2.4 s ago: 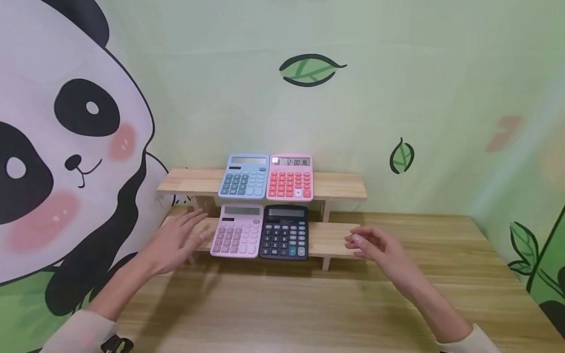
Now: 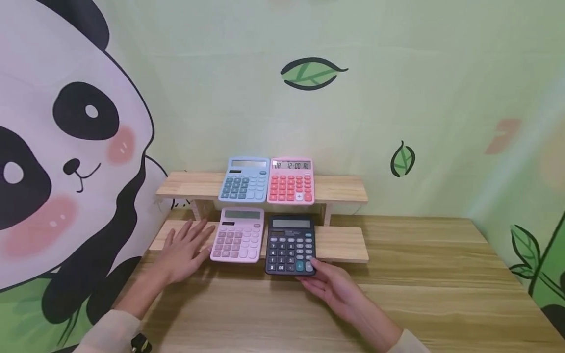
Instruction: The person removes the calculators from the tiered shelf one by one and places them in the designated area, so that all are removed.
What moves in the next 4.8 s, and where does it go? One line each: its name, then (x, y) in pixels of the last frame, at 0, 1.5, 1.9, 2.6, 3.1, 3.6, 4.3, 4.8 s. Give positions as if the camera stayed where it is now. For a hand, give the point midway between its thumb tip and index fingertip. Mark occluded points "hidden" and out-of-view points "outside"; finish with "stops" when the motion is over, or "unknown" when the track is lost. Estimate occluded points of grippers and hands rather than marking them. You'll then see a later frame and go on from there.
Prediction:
black calculator: (290, 246) (360, 226) (414, 198) (398, 220) (394, 229) (396, 229) (398, 233) (398, 234)
right hand: (303, 253) (360, 228) (408, 206) (394, 223) (390, 231) (397, 232) (403, 236) (381, 208)

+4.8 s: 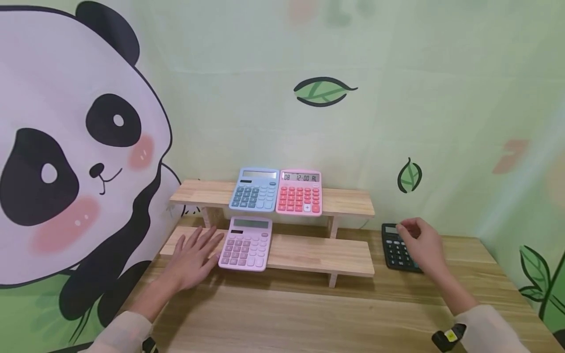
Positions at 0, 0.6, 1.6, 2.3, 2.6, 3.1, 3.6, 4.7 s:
pink calculator with coral keys: (299, 192) (299, 192) (299, 192) (302, 194) (308, 200) (309, 202) (315, 207) (425, 213)
right hand: (387, 221) (328, 215) (317, 211) (310, 210) (316, 218) (315, 207) (321, 213) (420, 221)

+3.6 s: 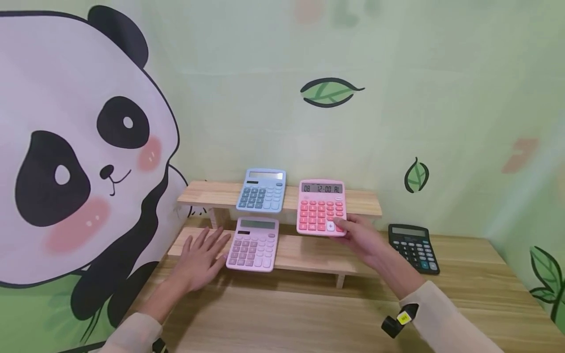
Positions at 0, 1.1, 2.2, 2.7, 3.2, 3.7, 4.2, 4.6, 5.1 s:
pink calculator with coral keys: (321, 208) (433, 213) hidden hidden hidden (463, 259) (462, 259) (463, 260) (468, 262)
right hand: (327, 214) (428, 221) unknown

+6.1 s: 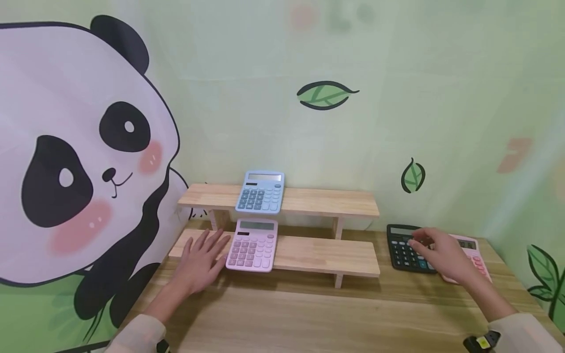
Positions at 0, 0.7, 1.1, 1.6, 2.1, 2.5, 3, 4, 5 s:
pale lilac-pink calculator: (252, 244) (252, 244) (252, 244) (252, 244) (252, 244) (252, 244) (252, 244) (260, 255) (289, 263)
right hand: (396, 233) (384, 229) (361, 228) (324, 230) (287, 245) (276, 258) (265, 263) (267, 267) (302, 257)

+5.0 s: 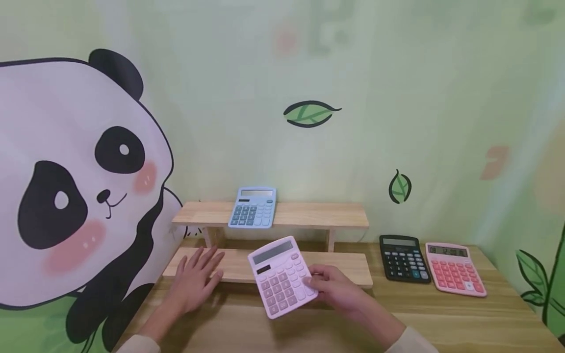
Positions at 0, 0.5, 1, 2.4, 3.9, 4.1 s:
pale lilac-pink calculator: (282, 277) (342, 231) (393, 242) (398, 282) (398, 288) (399, 290)
right hand: (295, 269) (350, 233) (395, 244) (401, 280) (403, 289) (404, 293)

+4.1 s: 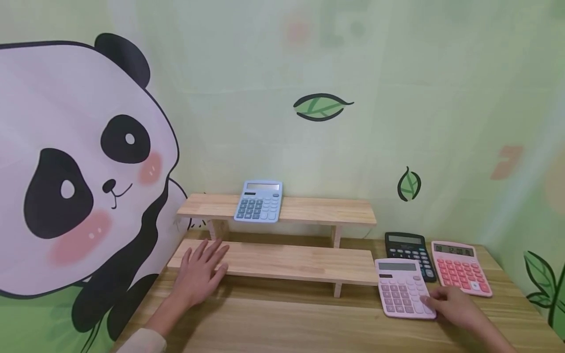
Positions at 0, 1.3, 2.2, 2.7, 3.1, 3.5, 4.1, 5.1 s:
light blue calculator: (260, 200) (260, 200) (260, 200) (260, 200) (260, 200) (260, 200) (261, 203) (269, 209)
right hand: (408, 291) (415, 240) (346, 212) (304, 209) (282, 216) (270, 219) (273, 220) (282, 222)

